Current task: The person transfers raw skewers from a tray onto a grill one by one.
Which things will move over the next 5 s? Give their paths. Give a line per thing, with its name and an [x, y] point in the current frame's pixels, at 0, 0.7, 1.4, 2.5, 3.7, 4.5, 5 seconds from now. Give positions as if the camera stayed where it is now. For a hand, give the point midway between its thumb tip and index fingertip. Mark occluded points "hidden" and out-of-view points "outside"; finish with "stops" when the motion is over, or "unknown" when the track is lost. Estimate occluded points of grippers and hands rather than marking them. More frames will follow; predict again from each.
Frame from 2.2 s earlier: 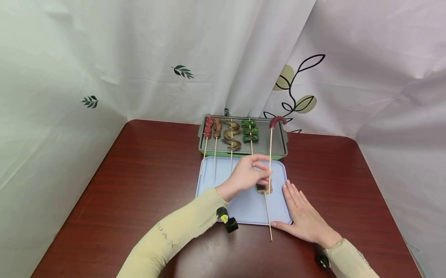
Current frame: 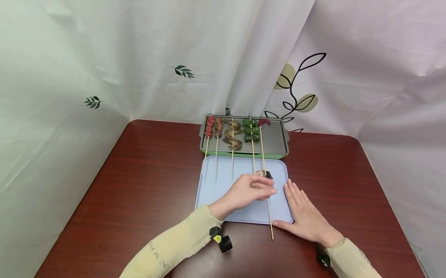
fish chunk skewer: [266, 190] [266, 190] [266, 190] [267, 193] [287, 159] [278, 139] [278, 141]
left hand: [273, 189] [265, 205] [266, 207] [267, 209] [284, 177] [279, 149] [279, 152]

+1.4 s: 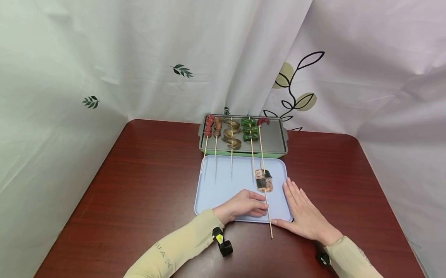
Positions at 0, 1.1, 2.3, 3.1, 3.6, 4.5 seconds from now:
fish chunk skewer: [265, 189] [267, 192] [286, 157] [277, 138] stops
left hand: [266, 206] [267, 208] [283, 176] [278, 148] [278, 151] [290, 160]

